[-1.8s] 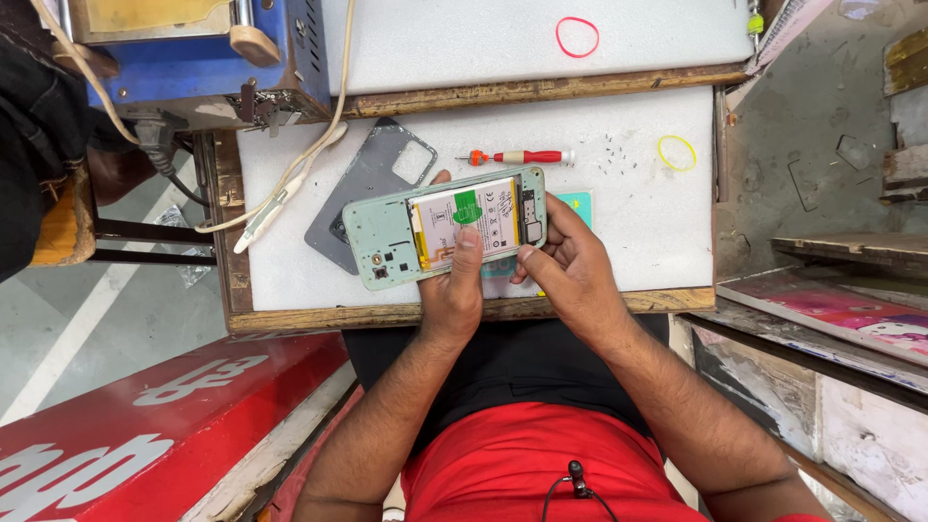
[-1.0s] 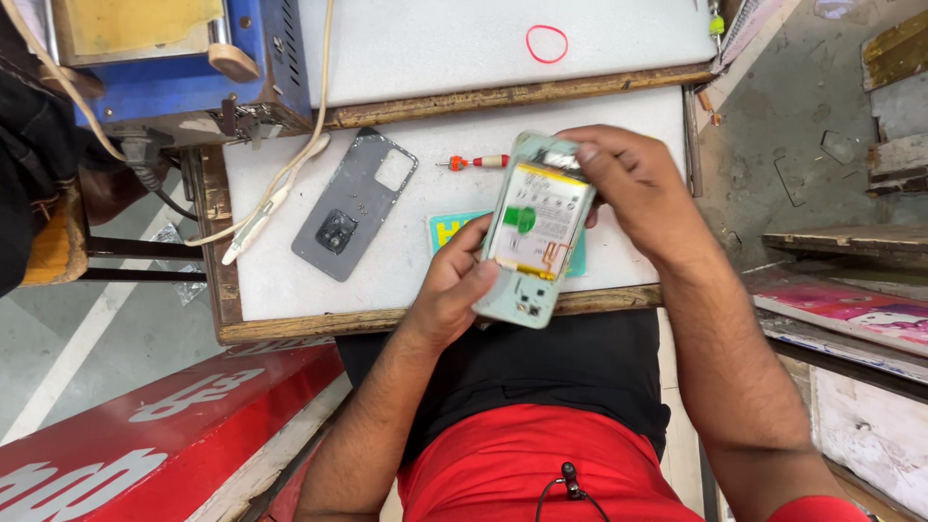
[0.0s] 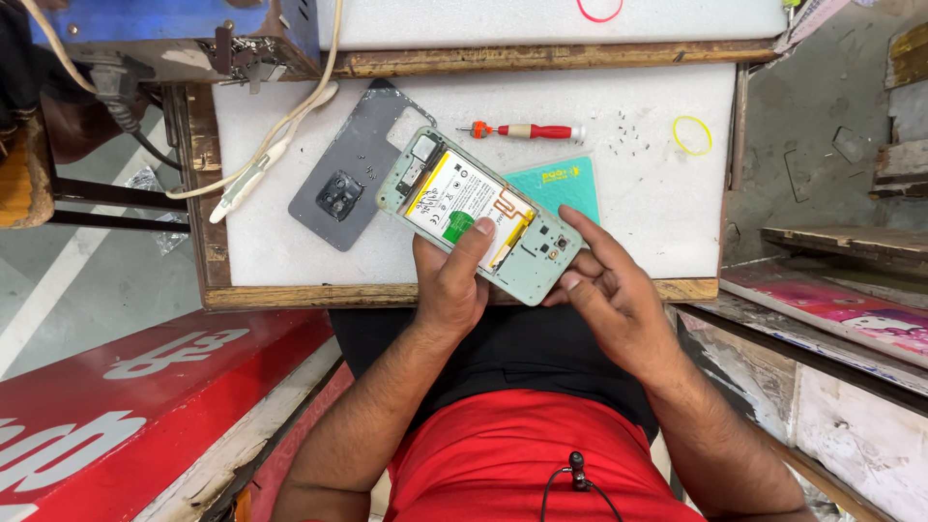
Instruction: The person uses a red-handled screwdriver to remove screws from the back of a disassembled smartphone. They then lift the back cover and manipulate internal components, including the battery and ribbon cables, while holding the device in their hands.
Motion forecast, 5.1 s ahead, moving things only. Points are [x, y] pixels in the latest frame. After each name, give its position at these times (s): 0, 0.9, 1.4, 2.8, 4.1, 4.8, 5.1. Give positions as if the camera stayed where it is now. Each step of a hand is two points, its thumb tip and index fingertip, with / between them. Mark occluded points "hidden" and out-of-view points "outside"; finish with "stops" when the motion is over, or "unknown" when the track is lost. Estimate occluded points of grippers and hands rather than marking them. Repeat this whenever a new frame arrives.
left hand: [484, 228]/[485, 197] [497, 236]/[475, 174] [494, 233]/[472, 173] [495, 233]/[479, 173] [488, 234]/[469, 175] stops
right hand: [567, 275]/[566, 211] [572, 267]/[579, 189] [571, 262]/[578, 190] [575, 264]/[578, 192] [574, 251]/[570, 184] [575, 241]/[572, 185] [581, 232]/[576, 183]

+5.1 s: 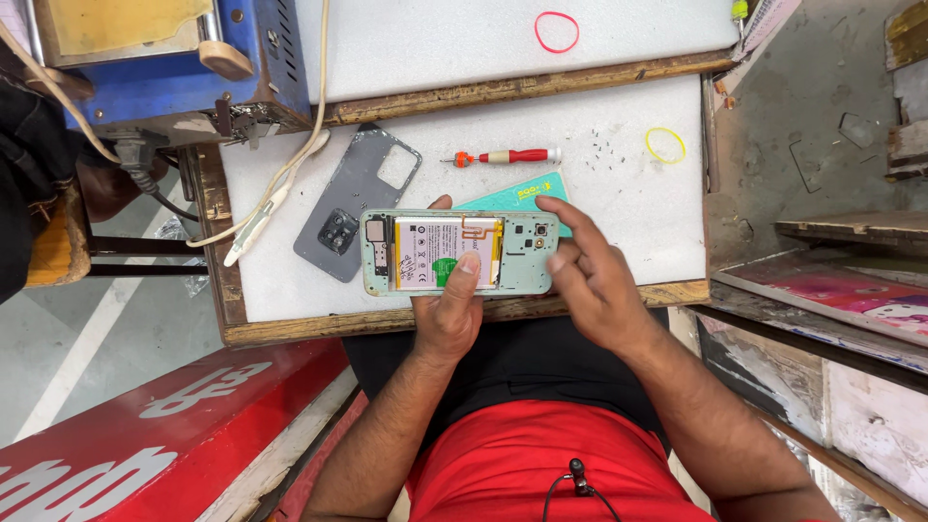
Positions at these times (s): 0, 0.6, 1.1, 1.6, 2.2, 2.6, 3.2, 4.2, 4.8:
left hand: [471, 263]/[450, 207] [470, 265]/[451, 207] [472, 264]/[451, 207] [475, 265]/[450, 210] [476, 269]/[453, 213] [484, 274]/[462, 215] [488, 278]/[465, 220] [482, 273]/[462, 216] [483, 262]/[461, 206]
right hand: [556, 250]/[547, 204] [560, 259]/[547, 205] [562, 253]/[546, 205] [563, 227]/[541, 207] [565, 230]/[544, 209] [574, 223]/[553, 213] [579, 219]/[555, 221] [571, 232]/[551, 217] [648, 195]/[642, 199]

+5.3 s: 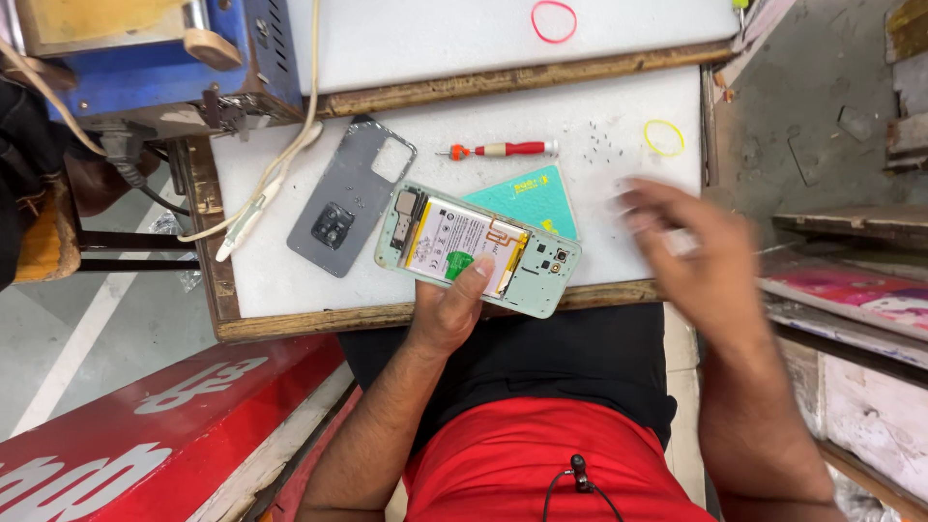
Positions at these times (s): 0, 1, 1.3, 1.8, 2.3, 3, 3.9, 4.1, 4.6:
left hand: [485, 266]/[483, 222] [474, 252]/[458, 206] stops
right hand: [641, 222]/[632, 187] [545, 292]/[526, 248] [545, 300]/[522, 251] [552, 293]/[529, 250] [542, 276]/[524, 247] [535, 275]/[523, 244] [540, 294]/[524, 247] [535, 264]/[532, 254] [543, 288]/[528, 248]

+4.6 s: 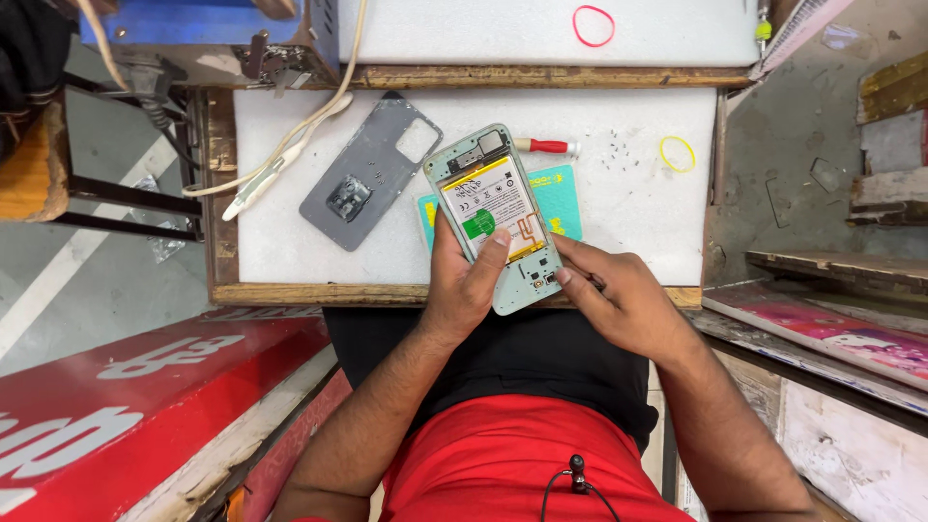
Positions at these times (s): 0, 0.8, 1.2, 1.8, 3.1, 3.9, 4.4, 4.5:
mint-green opened smartphone with exposed battery: [496, 219] [496, 220] [499, 220] [497, 223] [502, 224] [509, 226] stops
left hand: [501, 236]/[485, 196] [505, 237]/[490, 197] [506, 239]/[490, 195] [508, 239]/[492, 200] [508, 239]/[490, 192] [515, 241]/[499, 193] [520, 246]/[506, 201] [519, 245]/[505, 200]
right hand: [562, 276]/[549, 237] [558, 254]/[544, 234] [560, 256]/[548, 246] [560, 255]/[554, 252] [558, 248]/[541, 217] [559, 243]/[545, 228] [560, 236]/[567, 241] [556, 243]/[568, 244]

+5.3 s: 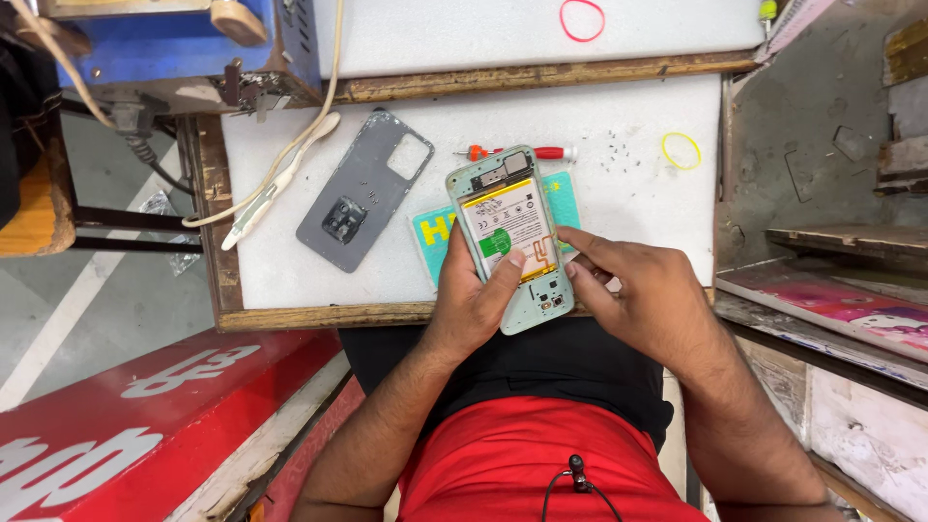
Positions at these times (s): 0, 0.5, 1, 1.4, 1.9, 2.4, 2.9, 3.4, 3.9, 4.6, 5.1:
mint-green opened smartphone with exposed battery: [510, 239] [515, 242] [517, 240] [522, 240] [519, 242] [517, 240] [512, 233] [512, 238] [517, 247] [526, 253] [518, 249]
left hand: [517, 255]/[502, 208] [521, 255]/[509, 209] [525, 255]/[513, 221] [527, 257]/[514, 219] [527, 259]/[513, 223] [525, 255]/[510, 224] [524, 249]/[507, 220] [520, 252]/[507, 209] [524, 264]/[515, 212] [530, 273]/[523, 220] [522, 266]/[515, 216]
right hand: [576, 275]/[564, 235] [562, 257]/[561, 231] [564, 258]/[562, 238] [563, 257]/[565, 241] [563, 260]/[562, 241] [559, 258]/[571, 252] [574, 254]/[581, 254] [628, 252]/[631, 227] [578, 236]/[566, 213] [577, 204]/[562, 151] [569, 280]/[551, 224]

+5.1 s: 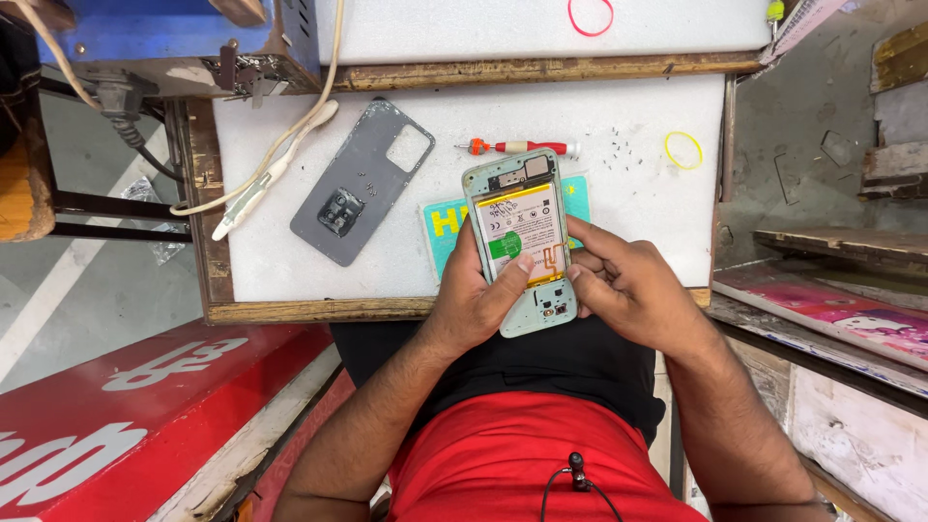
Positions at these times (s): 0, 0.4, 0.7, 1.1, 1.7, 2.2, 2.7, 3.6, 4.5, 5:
mint-green opened smartphone with exposed battery: [521, 242] [520, 241] [510, 228] [518, 234] [509, 233] stops
left hand: [525, 259]/[517, 209] [526, 260]/[515, 210] [518, 252]/[502, 199] [463, 230]/[448, 199] [238, 35]/[221, 19] [535, 227]/[539, 207] [546, 222]/[541, 208] [524, 213]/[520, 198] [536, 234]/[535, 222] [539, 222]/[532, 216]
right hand: [572, 274]/[554, 216] [571, 282]/[558, 205] [554, 273]/[556, 232] [572, 259]/[562, 228] [547, 268]/[546, 221] [552, 268]/[548, 230] [544, 269]/[543, 226] stops

